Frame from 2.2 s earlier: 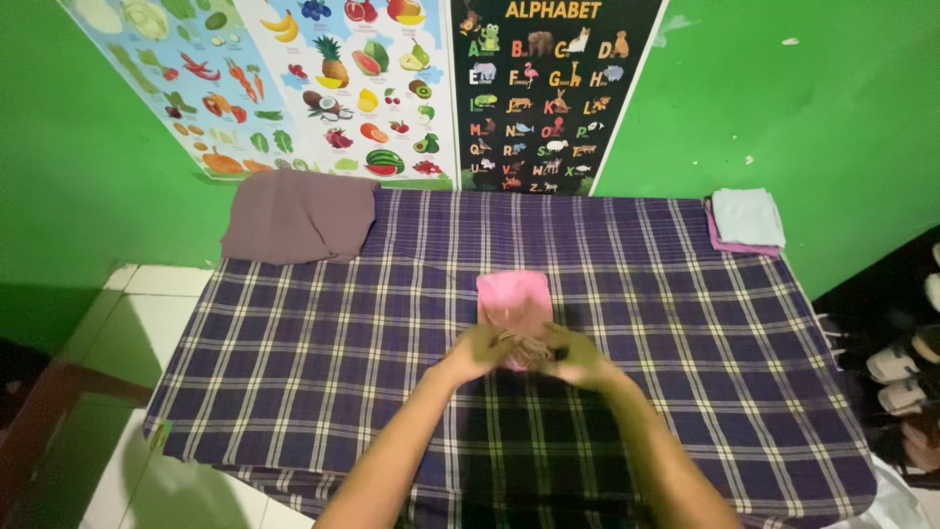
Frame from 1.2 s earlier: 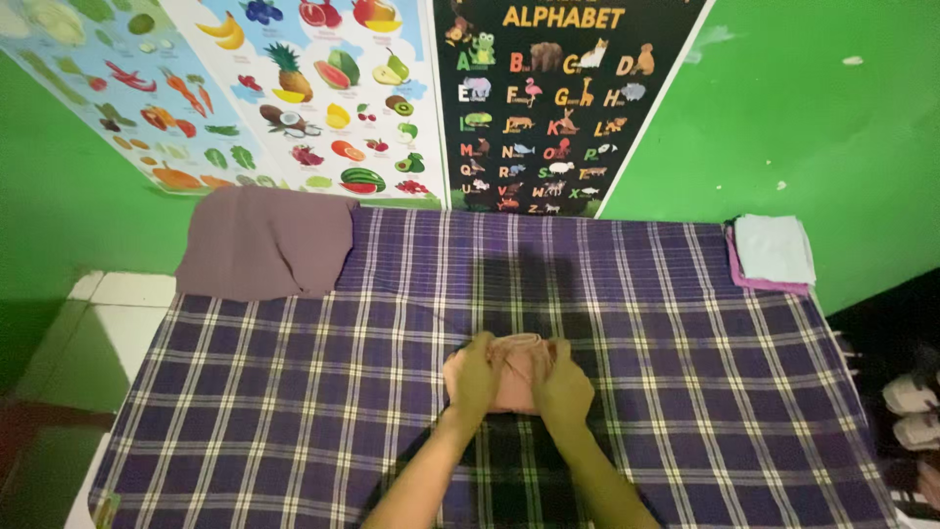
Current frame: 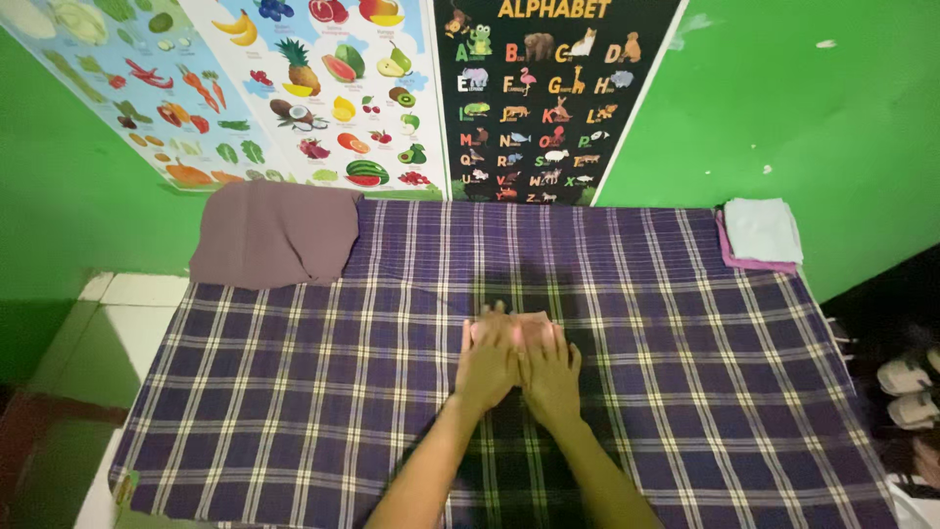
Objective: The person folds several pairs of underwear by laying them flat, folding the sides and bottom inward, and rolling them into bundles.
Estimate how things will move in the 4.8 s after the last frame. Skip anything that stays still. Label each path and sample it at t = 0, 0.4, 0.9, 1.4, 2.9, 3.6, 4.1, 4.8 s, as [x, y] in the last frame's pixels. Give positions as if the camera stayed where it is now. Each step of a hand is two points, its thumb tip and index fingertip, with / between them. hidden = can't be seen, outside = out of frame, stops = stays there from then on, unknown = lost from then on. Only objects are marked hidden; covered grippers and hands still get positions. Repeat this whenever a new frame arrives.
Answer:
light pink underwear: [515, 338] [519, 347] [578, 367] [694, 357] [784, 225] [812, 241] stops
left hand: [516, 345]/[510, 312] [491, 333]/[480, 333] [542, 322]/[562, 328] [653, 308]/[671, 324] [735, 258]/[722, 223] [808, 422]/[811, 400] outside outside
right hand: [520, 356]/[528, 326] [524, 355]/[564, 322] [594, 346]/[576, 341] [701, 349]/[702, 341] [759, 271]/[794, 238] [807, 423]/[852, 407] outside outside

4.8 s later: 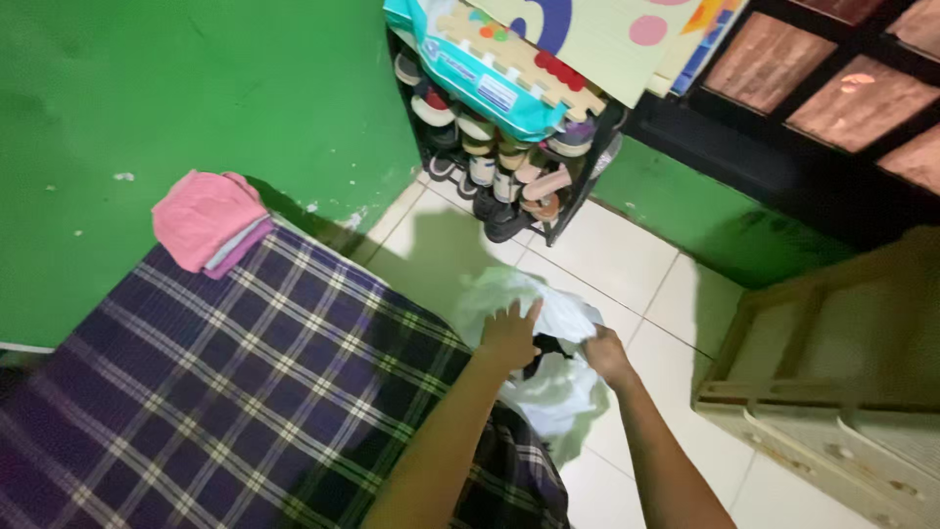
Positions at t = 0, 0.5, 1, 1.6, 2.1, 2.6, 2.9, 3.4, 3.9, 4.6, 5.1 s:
white plastic bag: [540, 360] [535, 367] [559, 379] [550, 374] [561, 324] [567, 346] [557, 338] [552, 309] [601, 325] [567, 366] [572, 352]
left hand: [537, 349]/[537, 299] [575, 296]/[576, 288] [582, 349]/[590, 300] [560, 304]/[561, 308] [591, 412]/[583, 338] [564, 382]/[538, 332] [566, 381]/[537, 357] [548, 330]/[540, 325] [547, 319]/[570, 317] [521, 275]/[506, 276] [507, 344]/[510, 346]
right hand: [585, 342]/[581, 335] [565, 357]/[613, 330] [608, 352]/[588, 352] [566, 352]/[594, 335] [629, 334]/[610, 314] [635, 368]/[627, 352] [633, 365]/[620, 338] [600, 360]/[576, 354] [587, 316]/[672, 289] [616, 319]/[591, 323] [639, 365]/[636, 365]

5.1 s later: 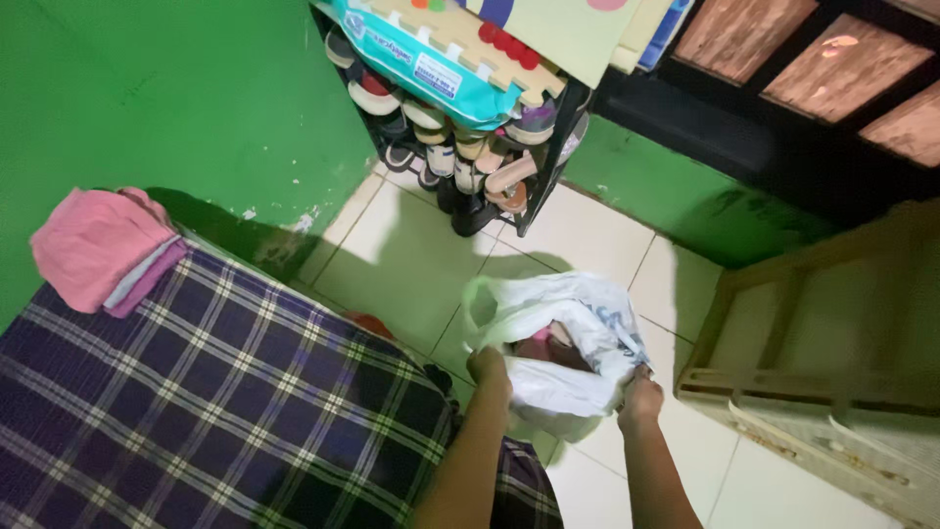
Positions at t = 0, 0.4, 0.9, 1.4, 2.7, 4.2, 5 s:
white plastic bag: [558, 350] [550, 346] [547, 340] [547, 359] [575, 473] hidden hidden
bright pink underwear with pale waistband: hidden [571, 317] [571, 317] [541, 352] outside outside outside
left hand: [490, 345]/[494, 346] [499, 352]/[497, 363] [508, 349]/[491, 332] [531, 388]/[516, 376] [199, 336]/[200, 339] outside outside
right hand: [628, 360]/[626, 359] [550, 357]/[554, 339] [550, 383]/[547, 373] [552, 368]/[552, 362] [487, 270]/[476, 238] outside outside

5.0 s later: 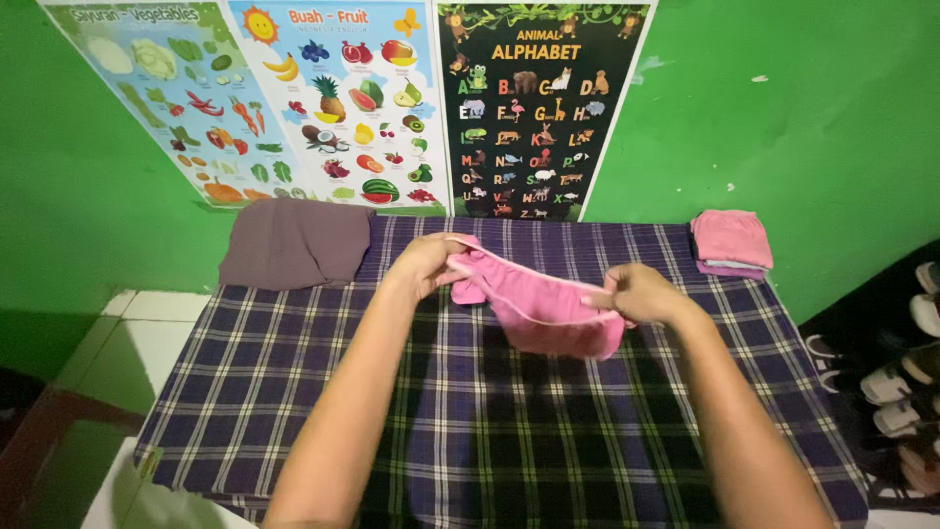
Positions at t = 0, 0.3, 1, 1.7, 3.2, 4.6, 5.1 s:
bright pink underwear with pale waistband: [543, 312] [526, 306] [505, 350] [542, 366] [534, 301] [517, 322] [517, 326]
left hand: [461, 250]/[472, 245] [438, 255]/[444, 252] [432, 276]/[439, 282] [484, 314]/[485, 308] [488, 276]/[485, 270] [435, 362]/[427, 353] [452, 368]/[437, 353]
right hand: [589, 304]/[613, 307] [617, 289]/[619, 269] [590, 297]/[585, 298] [545, 331]/[549, 303] [628, 255]/[641, 243] [601, 374]/[615, 370] [591, 364]/[597, 376]

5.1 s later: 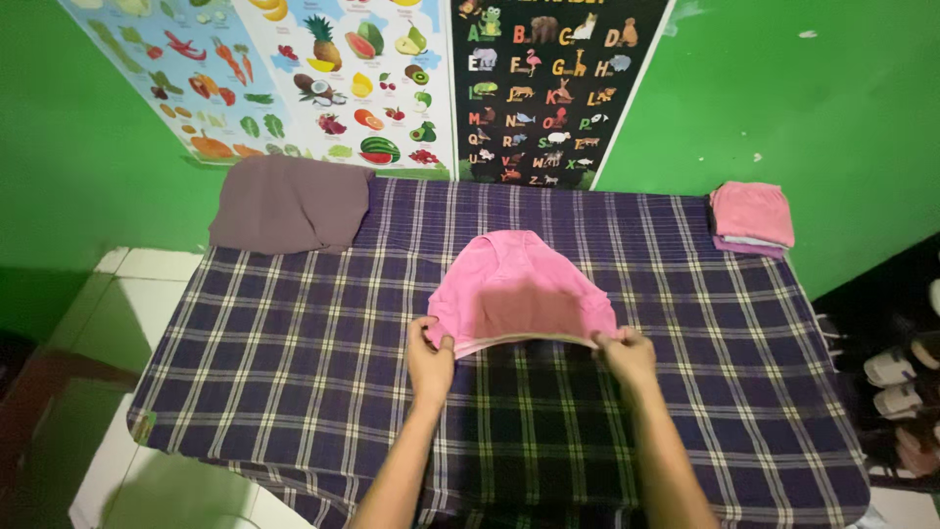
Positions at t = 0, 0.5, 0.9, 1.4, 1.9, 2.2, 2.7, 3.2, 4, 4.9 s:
bright pink underwear with pale waistband: [520, 294] [509, 318] [503, 321] [500, 322] [504, 321] [506, 321] [507, 323] [503, 312] [499, 304] [505, 300]
left hand: [450, 337]/[434, 320] [462, 296]/[465, 295] [469, 274]/[463, 248] [466, 275]/[461, 248] [456, 274]/[439, 254] [444, 267]/[434, 267] [445, 288]/[432, 289] [420, 292]/[398, 292] [438, 315]/[422, 300] [475, 356]/[466, 340]
right hand: [595, 336]/[600, 348] [566, 303]/[572, 297] [527, 292]/[528, 265] [526, 289]/[533, 259] [555, 285]/[574, 276] [564, 282]/[576, 285] [577, 308]/[592, 310] [589, 318]/[609, 305] [574, 328]/[582, 312] [541, 365]/[539, 338]

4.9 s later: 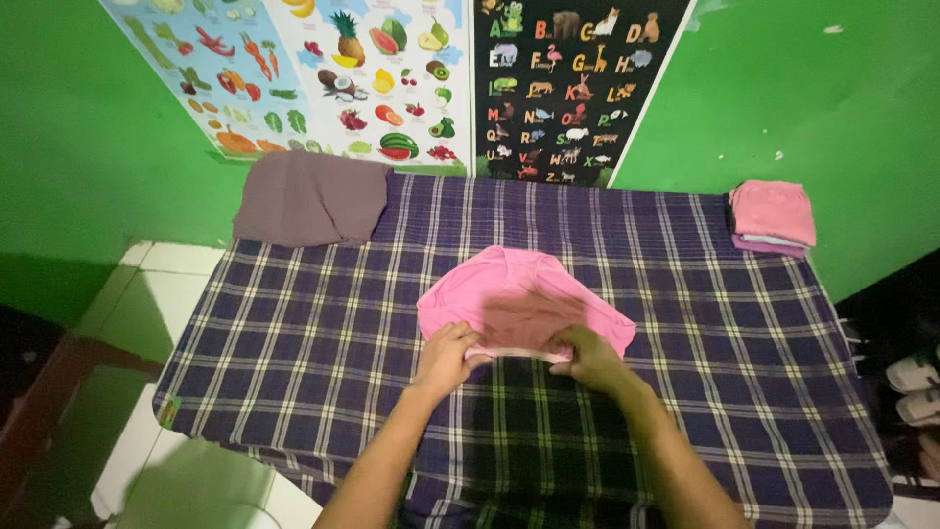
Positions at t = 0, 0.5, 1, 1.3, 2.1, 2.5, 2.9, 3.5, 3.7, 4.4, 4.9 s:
bright pink underwear with pale waistband: [519, 304] [513, 308] [498, 311] [496, 307] [493, 309] [495, 310] [492, 313] [483, 323] [483, 313] [491, 316] [494, 312]
left hand: [487, 360]/[479, 343] [516, 330]/[518, 319] [522, 312]/[531, 306] [500, 309]/[502, 306] [488, 303]/[483, 295] [504, 335]/[500, 310] [516, 338]/[511, 308] [528, 333]/[514, 297] [533, 331]/[517, 292] [506, 290]/[499, 263] [485, 292]/[485, 268]
right hand: [553, 371]/[551, 344] [592, 340]/[630, 342] [545, 326]/[540, 317] [525, 335]/[531, 318] [510, 336]/[527, 303] [519, 338]/[524, 310] [528, 313]/[529, 287] [506, 267]/[513, 252] [502, 237]/[510, 239] [522, 277]/[516, 252] [522, 286]/[531, 256]

